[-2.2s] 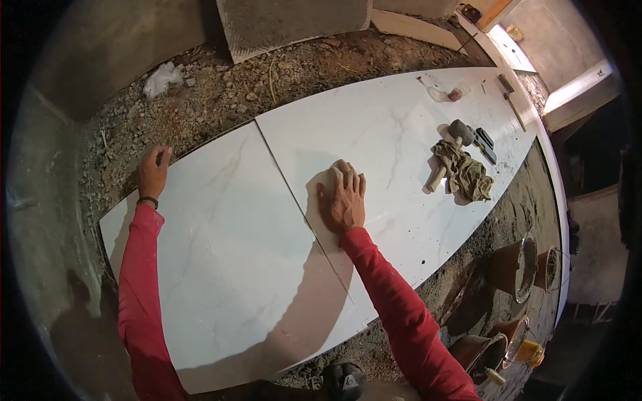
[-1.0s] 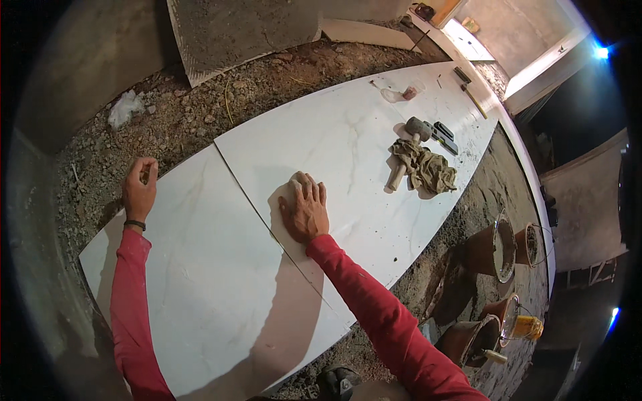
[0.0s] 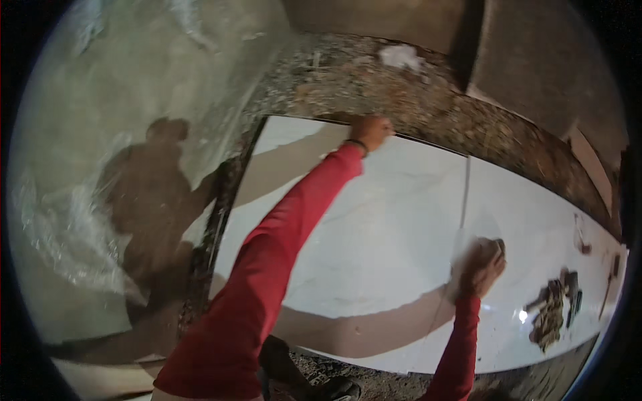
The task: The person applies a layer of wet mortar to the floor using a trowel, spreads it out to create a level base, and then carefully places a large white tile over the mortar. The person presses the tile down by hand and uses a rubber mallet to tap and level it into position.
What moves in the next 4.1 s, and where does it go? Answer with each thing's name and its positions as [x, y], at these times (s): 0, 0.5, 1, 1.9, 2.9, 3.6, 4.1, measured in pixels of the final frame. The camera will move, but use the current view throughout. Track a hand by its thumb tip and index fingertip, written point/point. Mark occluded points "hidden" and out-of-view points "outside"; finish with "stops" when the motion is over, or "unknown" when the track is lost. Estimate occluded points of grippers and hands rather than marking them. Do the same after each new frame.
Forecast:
large white marble-patterned tile: [356, 246] [356, 246] [356, 246] [344, 242] [351, 249] [339, 242] [339, 242]
left hand: [391, 131]/[386, 130] [383, 136]/[377, 131] [295, 200]/[293, 191] [235, 218]/[232, 212] [228, 208]/[227, 205] [257, 296]/[242, 273] [256, 296]/[243, 273]
right hand: [480, 249]/[493, 241] [482, 246]/[496, 241] [481, 249]/[494, 243] [401, 366]/[390, 372] [400, 363]/[390, 369] [266, 278]/[280, 238] [252, 285]/[269, 254]

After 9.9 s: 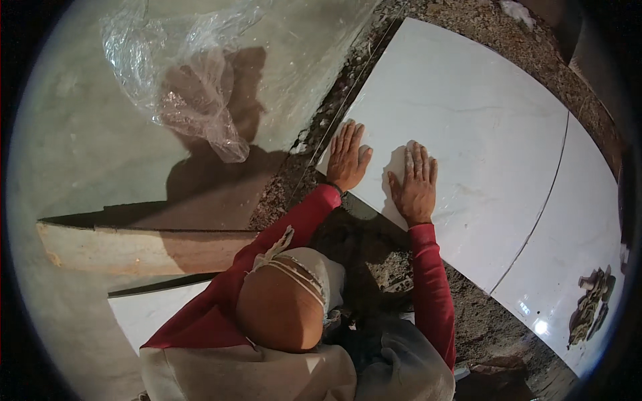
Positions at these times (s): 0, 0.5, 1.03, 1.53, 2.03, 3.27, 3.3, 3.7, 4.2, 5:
rubber mallet with wooden handle: [595, 281] [595, 281] [595, 281] [595, 281] hidden [600, 281] [600, 279] hidden [413, 150] [394, 127]
left hand: [369, 152]/[361, 126] [367, 161]/[360, 134] [364, 166]/[358, 141] [367, 165]/[361, 141] [362, 150]/[355, 129] [365, 154]/[357, 131] [364, 154]/[357, 131] [364, 155]/[352, 130] [362, 155]/[344, 128] [355, 153]/[343, 126]
right hand: [394, 172]/[412, 148] [395, 173]/[411, 149] [394, 173]/[409, 150] [399, 175]/[406, 167] [450, 346]/[461, 340] [595, 283]/[592, 283] [597, 284]/[594, 282] [600, 279]/[595, 273] [428, 196]/[436, 192] [404, 162]/[416, 162]

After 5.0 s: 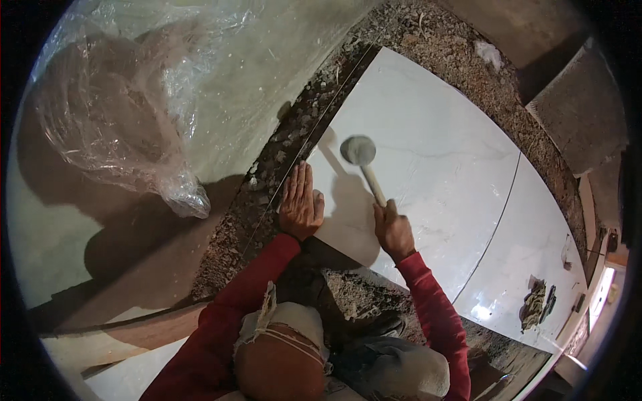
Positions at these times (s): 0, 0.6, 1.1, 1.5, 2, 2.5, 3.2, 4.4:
rubber mallet with wooden handle: [368, 173] [395, 128] [387, 140] [379, 164] [373, 187] [367, 240] [419, 289] [367, 252]
left hand: [320, 195]/[309, 166] [318, 195]/[308, 168] [319, 196]/[307, 168] [321, 196]/[310, 167] [318, 194]/[309, 168] [310, 199]/[304, 176] [321, 194]/[307, 166] [318, 232]/[301, 209]
right hand: [375, 209]/[386, 208] [394, 171]/[402, 178] [385, 183]/[396, 187] [378, 194]/[388, 198] [371, 218]/[384, 220] [364, 263]/[378, 257] [393, 310]/[404, 306] [374, 280]/[383, 272]

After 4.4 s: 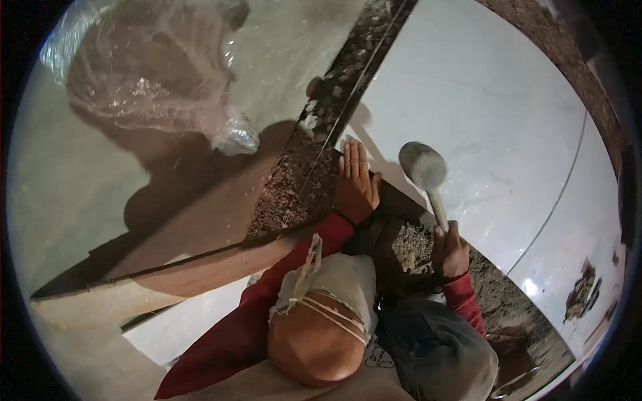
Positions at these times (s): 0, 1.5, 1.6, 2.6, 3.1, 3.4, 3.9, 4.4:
rubber mallet with wooden handle: [432, 190] [468, 145] [457, 126] [443, 68] [503, 90] [500, 128] [437, 177] [461, 226]
right hand: [436, 229]/[446, 221] [463, 176]/[474, 178] [468, 163]/[480, 167] [460, 114]/[470, 119] [497, 132]/[505, 139] [494, 164]/[501, 171] [449, 216]/[462, 215] [460, 265]/[473, 257]

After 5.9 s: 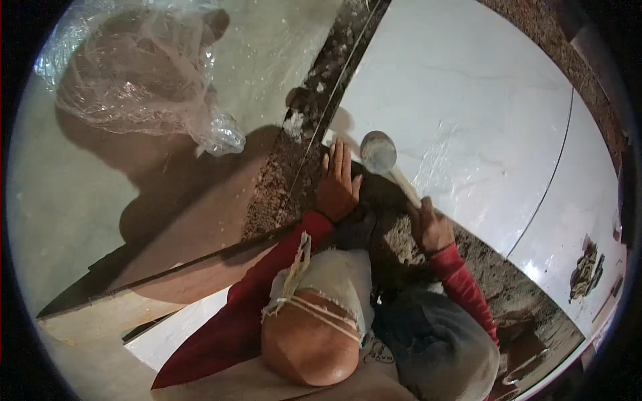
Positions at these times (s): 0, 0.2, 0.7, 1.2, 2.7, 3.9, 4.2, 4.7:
rubber mallet with wooden handle: [392, 171] [393, 170] [393, 173] [437, 171] [411, 160] [493, 292] [493, 291] [498, 299]
left hand: [360, 175]/[347, 146] [361, 176]/[345, 146] [361, 179]/[346, 148] [362, 177]/[347, 145] [361, 177]/[348, 147] [331, 140]/[325, 130] [322, 129]/[312, 134] [327, 127]/[309, 131]
right hand: [414, 211]/[424, 201] [411, 207]/[422, 200] [414, 212]/[424, 202] [443, 212]/[453, 208] [427, 210]/[440, 204] [474, 316]/[476, 321] [489, 291]/[489, 290] [492, 254]/[486, 244]

